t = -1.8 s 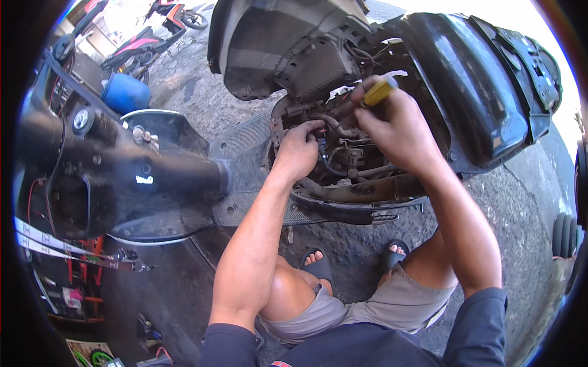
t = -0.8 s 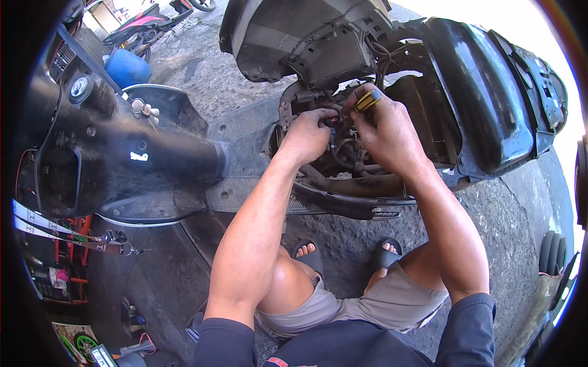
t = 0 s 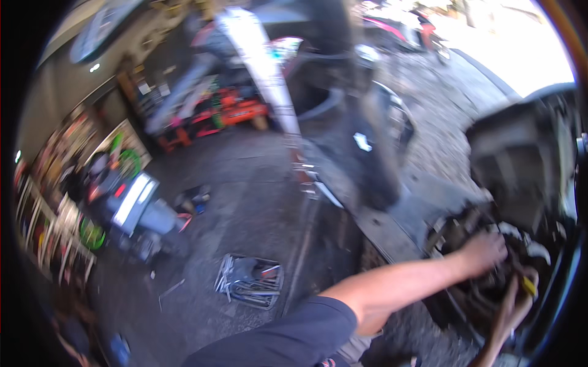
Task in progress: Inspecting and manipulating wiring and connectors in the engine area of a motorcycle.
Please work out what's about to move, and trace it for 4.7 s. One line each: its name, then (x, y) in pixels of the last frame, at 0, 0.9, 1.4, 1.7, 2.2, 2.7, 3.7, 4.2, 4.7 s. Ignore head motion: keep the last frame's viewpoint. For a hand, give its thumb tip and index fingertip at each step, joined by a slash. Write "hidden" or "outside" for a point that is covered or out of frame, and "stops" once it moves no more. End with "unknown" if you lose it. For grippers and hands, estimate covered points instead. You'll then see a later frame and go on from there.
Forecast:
yellow and black screwdriver: (527, 284) (518, 294) (468, 298) (457, 294) (463, 287) (467, 280) (474, 280) (479, 284) (483, 282)
left hand: (491, 257)/(495, 252) (476, 252)/(481, 247) (478, 240)/(480, 235) (474, 235)/(477, 230) (476, 231)/(477, 227) (473, 235)/(479, 227) (473, 232)/(473, 228) (473, 239)/(475, 233) (473, 243)/(475, 234)
right hand: (516, 277)/(517, 271) (506, 281)/(512, 278) (468, 283)/(474, 281) (458, 280)/(467, 278) unknown

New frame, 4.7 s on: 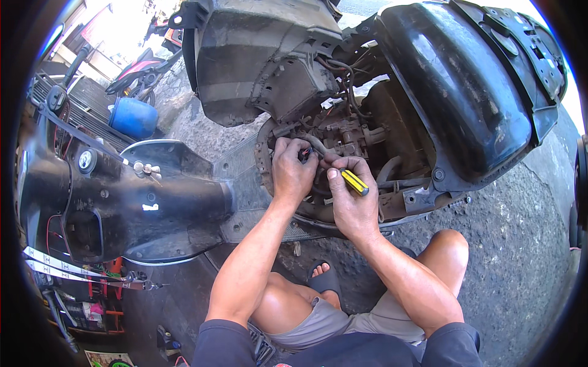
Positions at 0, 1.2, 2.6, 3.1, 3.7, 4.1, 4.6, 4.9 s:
yellow and black screwdriver: (351, 179) (342, 162) (357, 163) (343, 170) (357, 166) (351, 167) (353, 166) (357, 160)
right hand: (330, 171)/(335, 165) (322, 162)/(327, 153) (335, 161)/(332, 151) (325, 167)/(320, 155) (332, 164)/(327, 154) (331, 165)/(327, 156) (332, 165)/(328, 156) (333, 157)/(331, 150)

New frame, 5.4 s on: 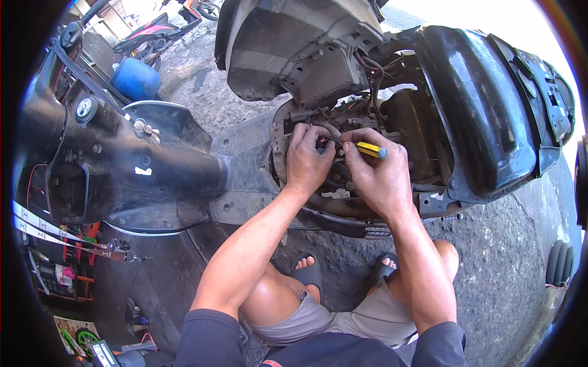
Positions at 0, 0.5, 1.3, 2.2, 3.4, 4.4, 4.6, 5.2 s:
yellow and black screwdriver: (367, 149) (354, 132) (351, 123) (378, 155) (346, 122) (375, 137) (370, 136) (356, 130)
right hand: (349, 145)/(348, 137) (339, 135)/(340, 131) (339, 130)/(339, 124) (357, 146)/(354, 140) (335, 128)/(337, 124) (351, 137)/(351, 131) (349, 137)/(349, 132) (342, 132)/(343, 129)

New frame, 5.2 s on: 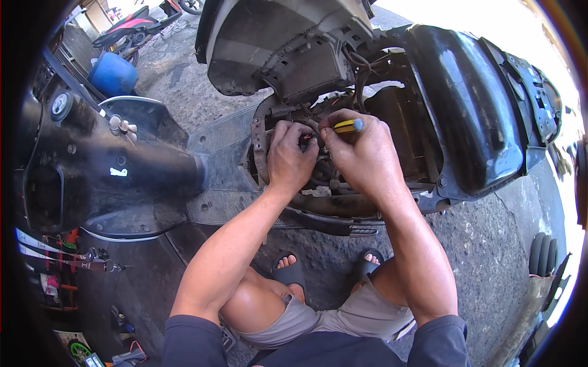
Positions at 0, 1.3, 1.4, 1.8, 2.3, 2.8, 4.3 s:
yellow and black screwdriver: (344, 127) (362, 119) (367, 123) (370, 137) (368, 138) (356, 134) (356, 133)
left hand: (312, 141)/(307, 133) (311, 142)/(304, 131) (307, 142)/(302, 131) (299, 137)/(297, 133) (304, 136)/(299, 137) (303, 138)/(299, 139) (299, 145)/(300, 138)
right hand: (329, 129)/(329, 125) (341, 120)/(341, 118) (345, 122)/(345, 120) (345, 129)/(347, 127) (341, 131)/(342, 128) (335, 131)/(334, 130) (335, 126)/(337, 124)

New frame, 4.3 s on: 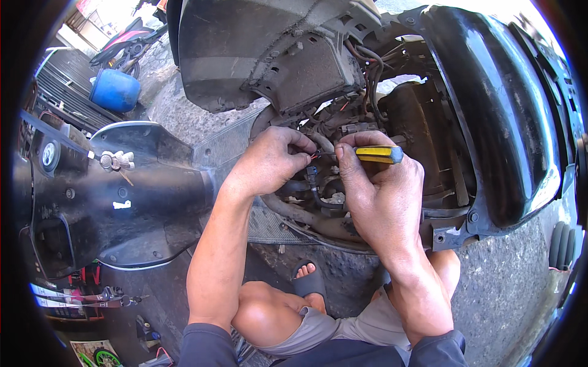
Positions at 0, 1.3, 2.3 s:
yellow and black screwdriver: (369, 154) (396, 160) (371, 160)
right hand: (343, 148)/(345, 143) (359, 153)/(360, 148) (340, 158)/(341, 153)

